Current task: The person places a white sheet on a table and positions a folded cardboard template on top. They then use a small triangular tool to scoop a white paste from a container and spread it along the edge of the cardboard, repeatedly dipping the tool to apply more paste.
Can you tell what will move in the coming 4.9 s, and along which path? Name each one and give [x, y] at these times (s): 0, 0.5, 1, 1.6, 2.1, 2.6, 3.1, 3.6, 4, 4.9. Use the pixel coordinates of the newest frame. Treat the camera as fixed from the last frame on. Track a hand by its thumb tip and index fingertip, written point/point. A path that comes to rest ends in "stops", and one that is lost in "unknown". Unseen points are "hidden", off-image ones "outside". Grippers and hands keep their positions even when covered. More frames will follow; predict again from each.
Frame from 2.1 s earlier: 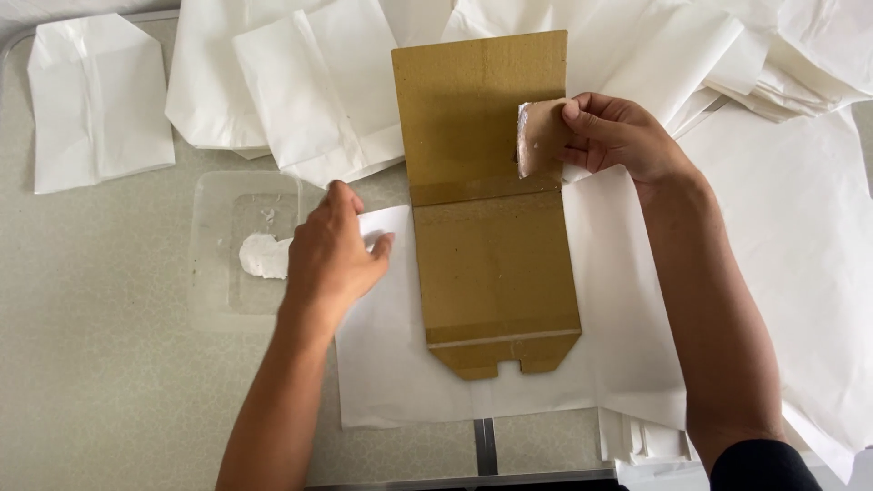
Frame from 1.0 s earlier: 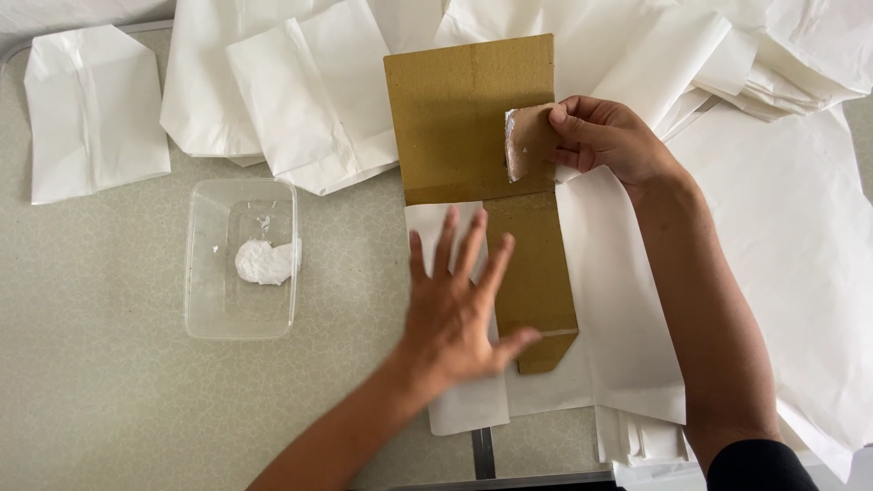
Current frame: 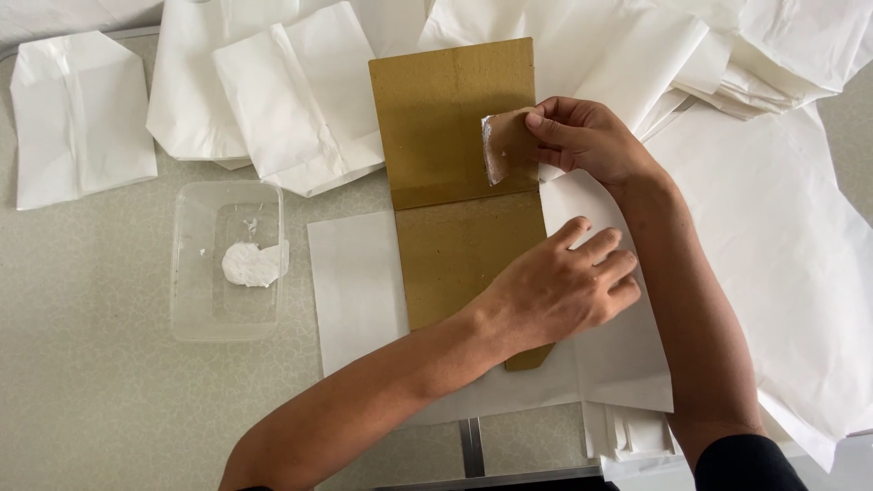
small brown cardboard paste spreader: [507, 146] [506, 146] [510, 143] [510, 142] [516, 153] [505, 148] [497, 200] [494, 189] [526, 117] [503, 186]
white paper sheet: [488, 308] [488, 309] [481, 310] [469, 302] [501, 319] stops
left hand: [601, 275]/[613, 279] [629, 276]/[633, 279] [605, 278]/[591, 295] [452, 291]/[480, 289] [478, 302]/[491, 297] [489, 296]/[491, 298] [499, 296]/[485, 296] stops
right hand: [528, 117]/[532, 127] [526, 118]/[530, 128] [529, 117]/[533, 125] [531, 117]/[530, 122] [536, 130]/[540, 127] [533, 148]/[543, 140] [514, 202]/[527, 187] [509, 193]/[524, 176] [546, 138]/[556, 118] [532, 174]/[518, 171]

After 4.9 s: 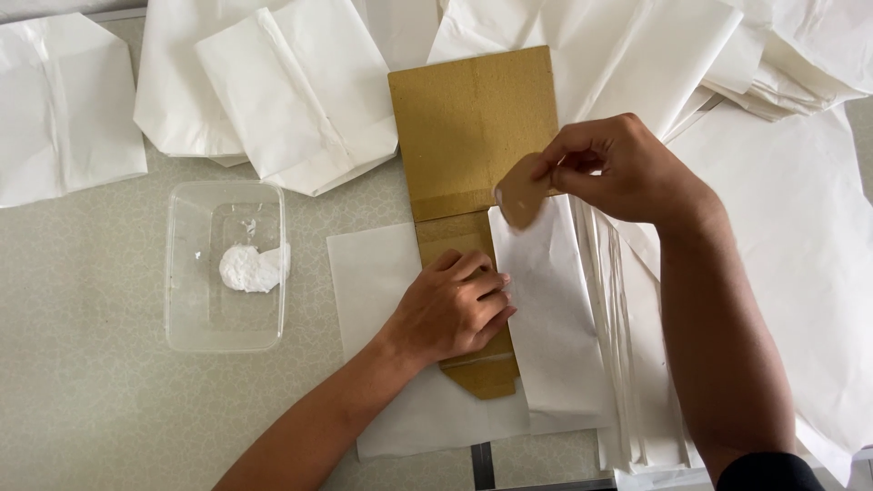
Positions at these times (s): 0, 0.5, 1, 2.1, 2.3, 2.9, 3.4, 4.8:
small brown cardboard paste spreader: [521, 191] [525, 202] [518, 213] [234, 249] [240, 249] [502, 191] [521, 230] [516, 212]
folded golden cardboard template: [484, 210] [484, 208] [483, 209] [504, 198] [502, 202] [483, 209] stops
left hand: [513, 306]/[496, 306] [530, 297]/[508, 305] [536, 296]/[518, 302] [539, 287]/[531, 308] [521, 289]/[518, 304] [545, 319]/[532, 302] [534, 322]/[522, 328] [534, 322]/[530, 330]
right hand: [553, 180]/[538, 176] [526, 193]/[519, 163] [515, 203]/[509, 178] [228, 237]/[212, 224] [230, 237]/[218, 225] [511, 161]/[498, 148] [510, 220]/[513, 212] [509, 210]/[506, 201]

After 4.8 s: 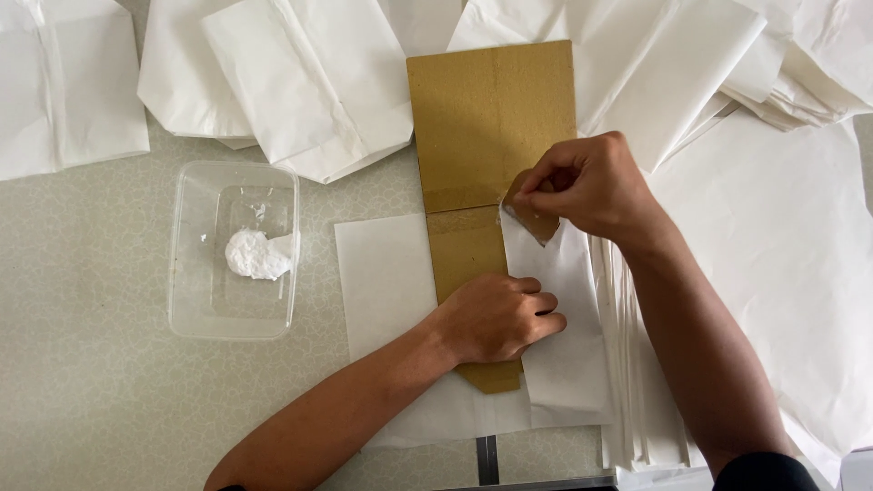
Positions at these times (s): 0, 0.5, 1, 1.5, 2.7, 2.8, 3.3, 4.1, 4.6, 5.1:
small brown cardboard paste spreader: [532, 210] [539, 253] [531, 222] [528, 228] [524, 214] [535, 239] [523, 232] [522, 226] [524, 211] [521, 222]
left hand: [544, 320]/[538, 327] [546, 324]/[537, 338] [536, 312]/[533, 324] [546, 345]/[535, 330] [548, 349]/[530, 341] stops
right hand: [524, 207]/[522, 198] [522, 241]/[519, 230] [520, 217]/[519, 203] [520, 218]/[523, 205] [515, 200]/[516, 189] [519, 223]/[519, 211] [514, 217]/[516, 206] [539, 239]/[546, 253] [543, 211]/[544, 202] [530, 194]/[529, 185]

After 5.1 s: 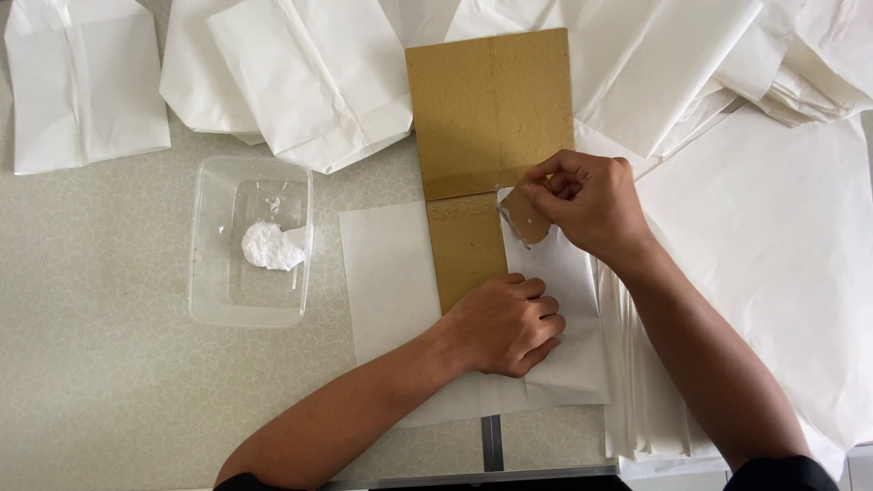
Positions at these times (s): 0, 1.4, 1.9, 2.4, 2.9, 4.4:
small brown cardboard paste spreader: [525, 215] [473, 183] [539, 234] [521, 224] [522, 196] [526, 220]
left hand: [555, 340]/[536, 333] [558, 337]/[552, 325] [555, 335]/[537, 331] [551, 338]/[540, 346] stops
right hand: [534, 188]/[532, 180] [473, 170]/[473, 151] [527, 225]/[525, 218] [501, 233]/[512, 215] [509, 198]/[523, 182] [515, 215]/[522, 198]

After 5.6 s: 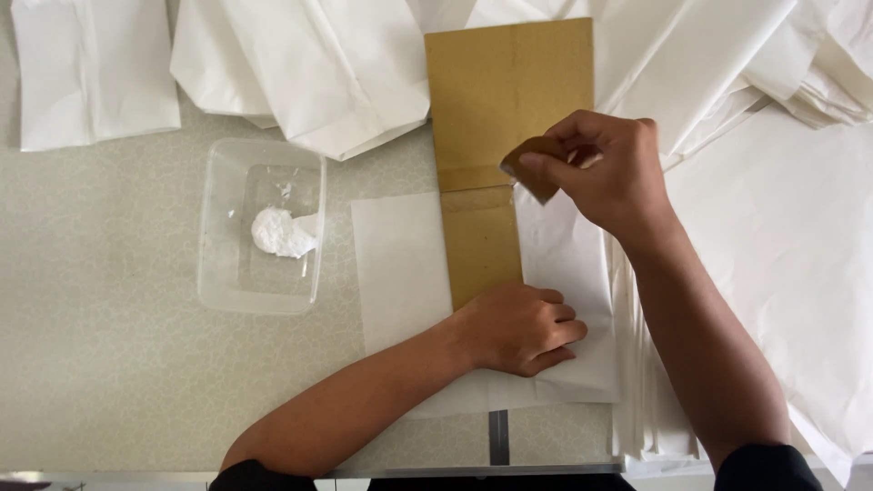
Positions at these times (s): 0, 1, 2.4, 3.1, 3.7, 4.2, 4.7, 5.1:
small brown cardboard paste spreader: [533, 169] [254, 220] [528, 233] [533, 247] [538, 180] [538, 182] [544, 257] [539, 217]
folded golden cardboard template: [513, 184] [530, 180] [516, 188] stops
left hand: [574, 356]/[561, 340] [586, 354]/[597, 332] [570, 357]/[563, 343] stops
right hand: [529, 164]/[542, 151] [260, 225]/[248, 226] [543, 240]/[542, 225] [547, 249]/[558, 237] [550, 202]/[565, 189] [565, 196]/[564, 187] [556, 239]/[551, 246] [551, 207]/[549, 206]

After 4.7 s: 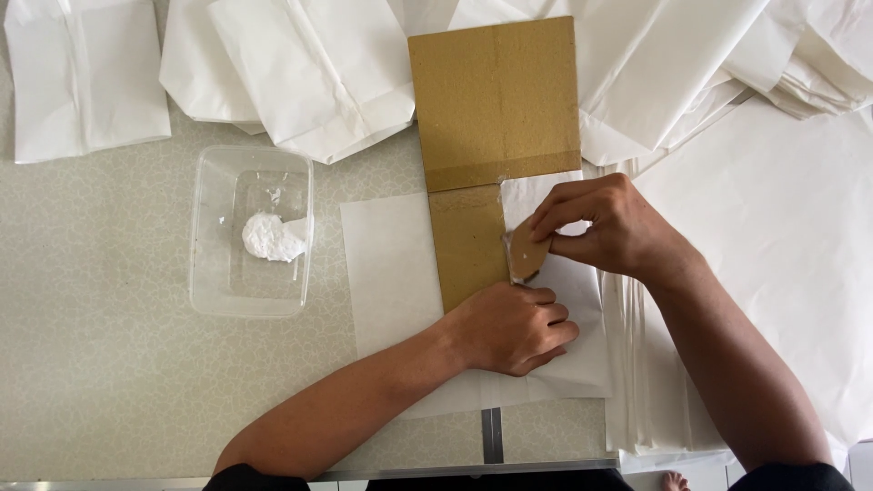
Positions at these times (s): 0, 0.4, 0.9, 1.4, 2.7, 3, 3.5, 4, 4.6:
small brown cardboard paste spreader: [528, 250] [522, 210] [537, 181] [540, 249] [536, 259] [539, 299] [554, 284] [534, 225] [560, 247]
left hand: [560, 349]/[551, 337] [561, 349]/[551, 338] [560, 337]/[516, 337] [476, 212]/[487, 194] [482, 213]/[487, 194] stops
right hand: [539, 231]/[534, 238] [533, 200]/[532, 199] [562, 173]/[556, 158] [547, 222]/[545, 207] [539, 235]/[553, 223] [539, 271]/[542, 259] [555, 277]/[544, 239] [531, 253]/[542, 259] [572, 240]/[572, 226]

